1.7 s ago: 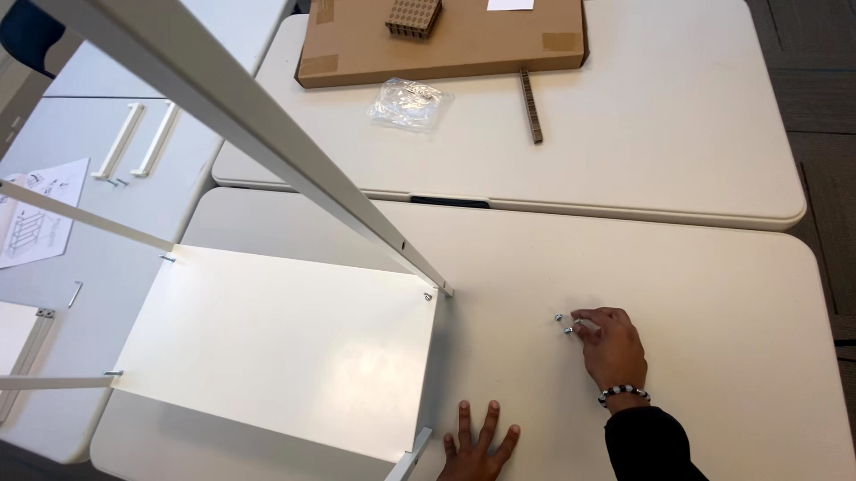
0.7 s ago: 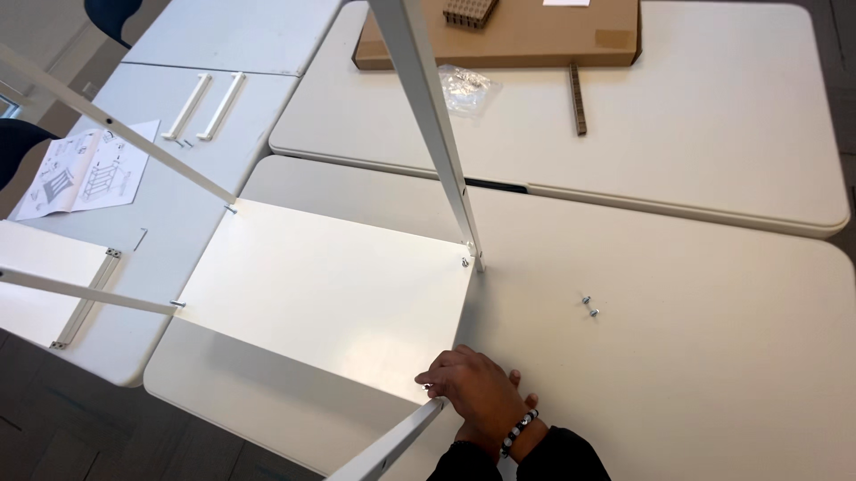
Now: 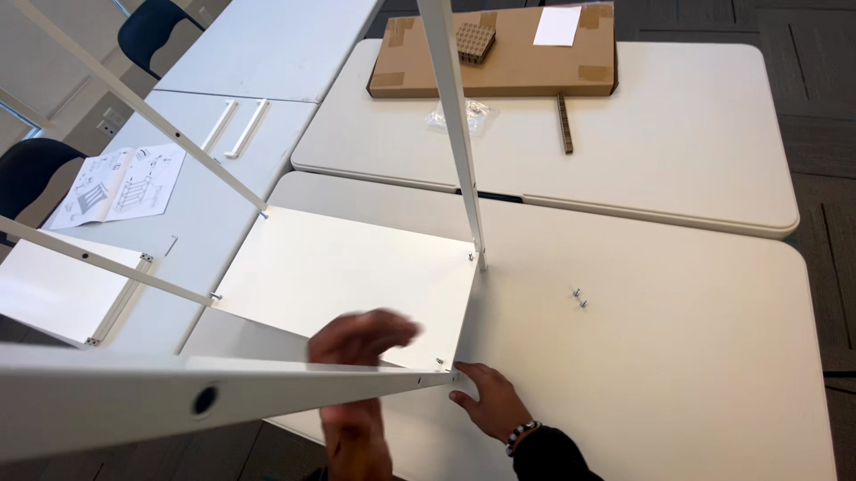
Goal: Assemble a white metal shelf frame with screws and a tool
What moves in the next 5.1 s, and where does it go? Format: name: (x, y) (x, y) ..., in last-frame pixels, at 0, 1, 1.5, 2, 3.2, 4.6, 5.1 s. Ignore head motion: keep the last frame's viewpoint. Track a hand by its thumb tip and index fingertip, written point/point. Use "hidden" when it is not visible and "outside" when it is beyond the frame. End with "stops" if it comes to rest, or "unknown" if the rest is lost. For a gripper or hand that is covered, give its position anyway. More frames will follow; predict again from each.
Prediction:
left hand: (338, 408)/(378, 337) (329, 370)/(393, 364) (381, 376)/(407, 348) (457, 459)/(453, 467) (466, 185)/(464, 162) (418, 306)/(426, 312) (277, 433)/(289, 437)
right hand: (454, 390)/(457, 364) (445, 380)/(451, 374) (457, 385)/(460, 379) (466, 446)/(464, 454) (491, 277)/(495, 257) (489, 322)/(489, 335) (358, 422)/(356, 433)

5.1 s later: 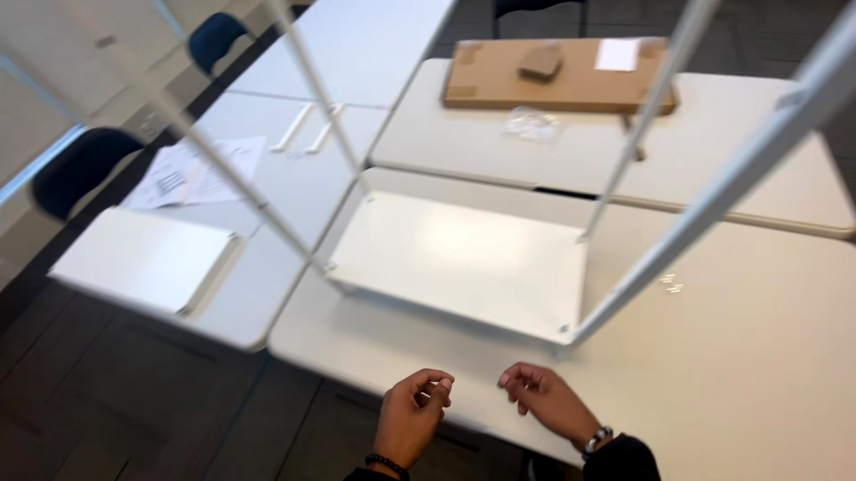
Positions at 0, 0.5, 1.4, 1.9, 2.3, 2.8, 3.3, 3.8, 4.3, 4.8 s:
white shelf panel with notched corners: (144, 259) (144, 259) (144, 259) (154, 258) (157, 259) (137, 203) (103, 160) outside (20, 130) outside
left hand: (445, 381)/(453, 387) (265, 418)/(277, 419) (116, 276)/(127, 280) (109, 236)/(90, 233) (126, 235)/(105, 226) (98, 193)/(91, 193) (64, 167)/(75, 164) outside unknown
right hand: (504, 381)/(500, 393) (332, 381)/(334, 392) (186, 259)/(200, 263) (184, 270)/(236, 249) (193, 273)/(238, 262) (153, 199)/(207, 191) (105, 157)/(149, 133) (8, 227)/(23, 176) (83, 257)/(177, 208) (559, 27)/outside

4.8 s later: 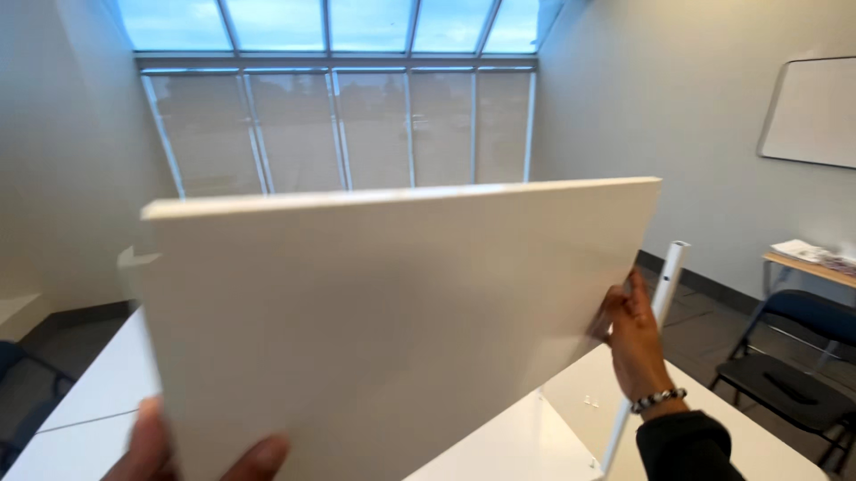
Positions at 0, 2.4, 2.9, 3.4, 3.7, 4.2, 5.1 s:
white shelf panel with notched corners: (395, 321) (499, 338) (505, 329) (499, 320) (509, 321) (512, 338) (520, 336)
left hand: (298, 447)/(201, 370) (369, 355)/(332, 347) (380, 350)/(334, 350) (375, 348)/(318, 337) (370, 343)/(314, 335) (387, 346)/(328, 342) (388, 352)/(325, 342)
right hand: (609, 292)/(624, 269) (591, 323)/(601, 348) unknown

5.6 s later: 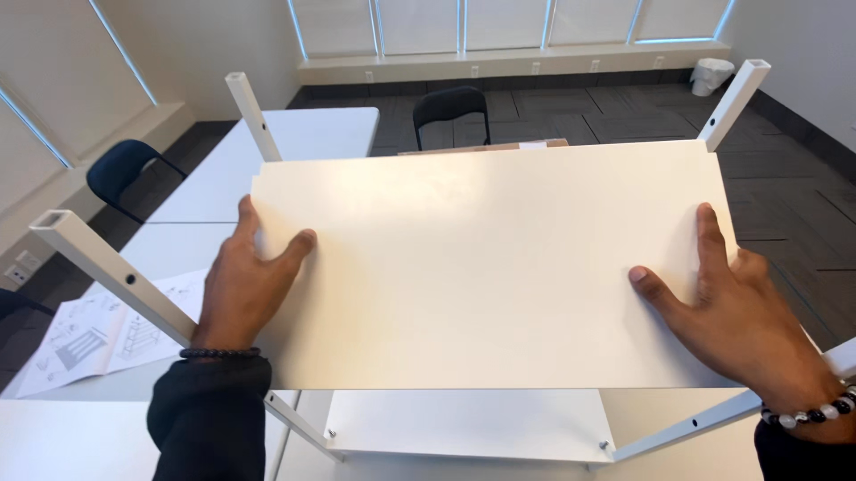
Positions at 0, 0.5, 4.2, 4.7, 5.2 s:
white shelf panel with notched corners: (488, 267) (491, 283) (429, 297) (430, 202) (457, 184)
left hand: (308, 234)/(249, 197) (317, 242)/(266, 212) (442, 342)/(429, 342) (399, 241)/(301, 206) (403, 186)/(391, 185)

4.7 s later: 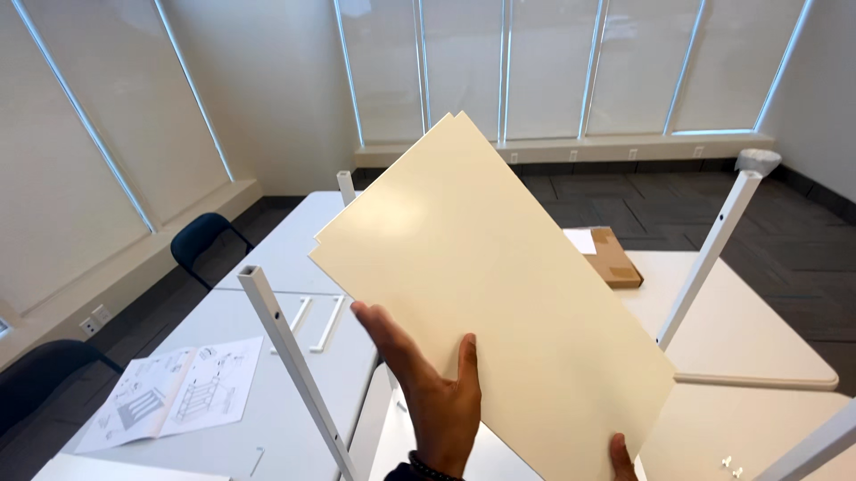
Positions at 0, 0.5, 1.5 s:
white shelf panel with notched corners: (495, 305) (513, 282) (561, 251)
left hand: (464, 337)/(384, 304) (472, 289)/(458, 285) (474, 300)/(454, 290)

